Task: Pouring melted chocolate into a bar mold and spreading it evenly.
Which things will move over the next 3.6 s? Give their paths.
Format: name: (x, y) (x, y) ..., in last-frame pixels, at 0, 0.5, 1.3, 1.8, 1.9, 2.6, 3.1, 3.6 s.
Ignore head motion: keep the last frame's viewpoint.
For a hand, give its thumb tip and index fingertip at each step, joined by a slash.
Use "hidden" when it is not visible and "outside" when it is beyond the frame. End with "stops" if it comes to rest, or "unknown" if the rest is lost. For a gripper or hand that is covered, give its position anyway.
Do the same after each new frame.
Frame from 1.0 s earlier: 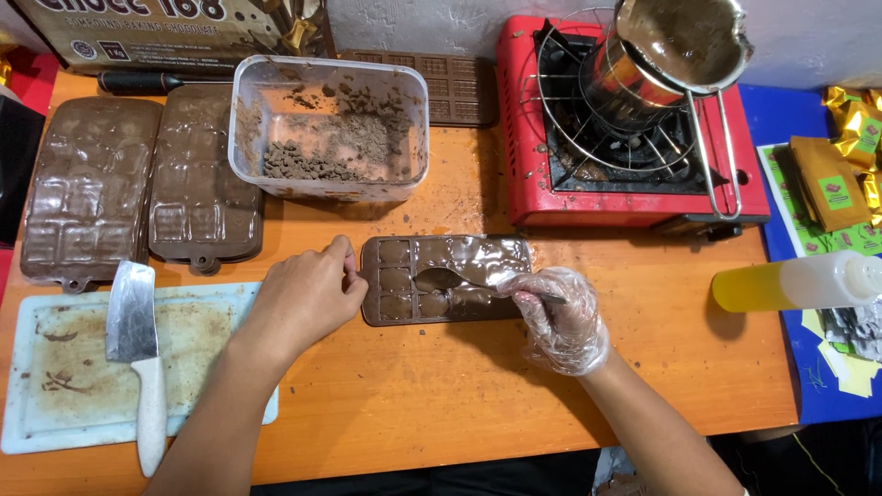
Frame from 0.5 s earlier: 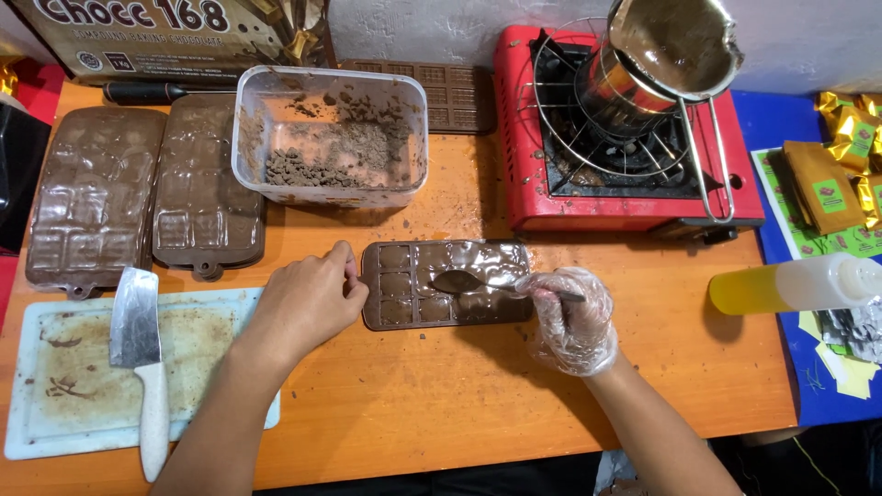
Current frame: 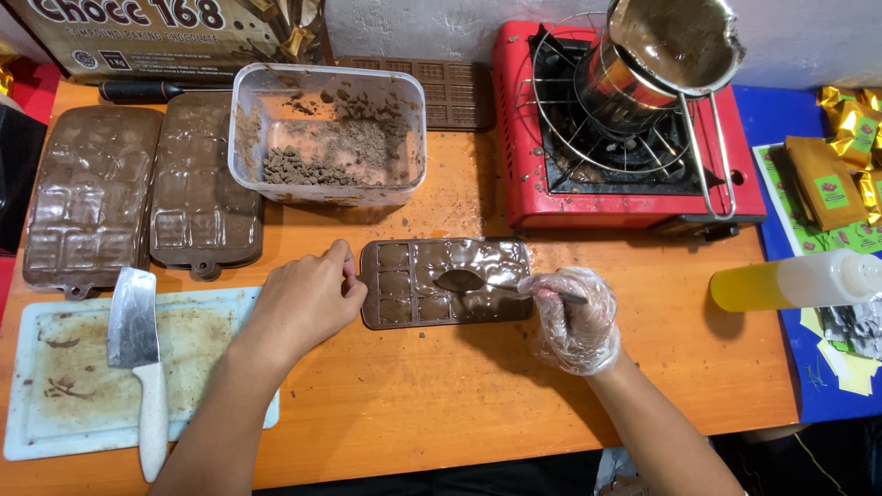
metal spoon: (510, 288) (499, 292) (487, 281) (511, 286) (514, 288) (507, 277) (503, 269) (505, 264)
right hand: (533, 289)/(528, 291) (524, 290)/(521, 290) (507, 283)/(503, 281) (541, 286)/(531, 286) (544, 289)/(533, 290) (529, 282)/(528, 282) (526, 277)/(523, 278) (526, 278)/(524, 273)

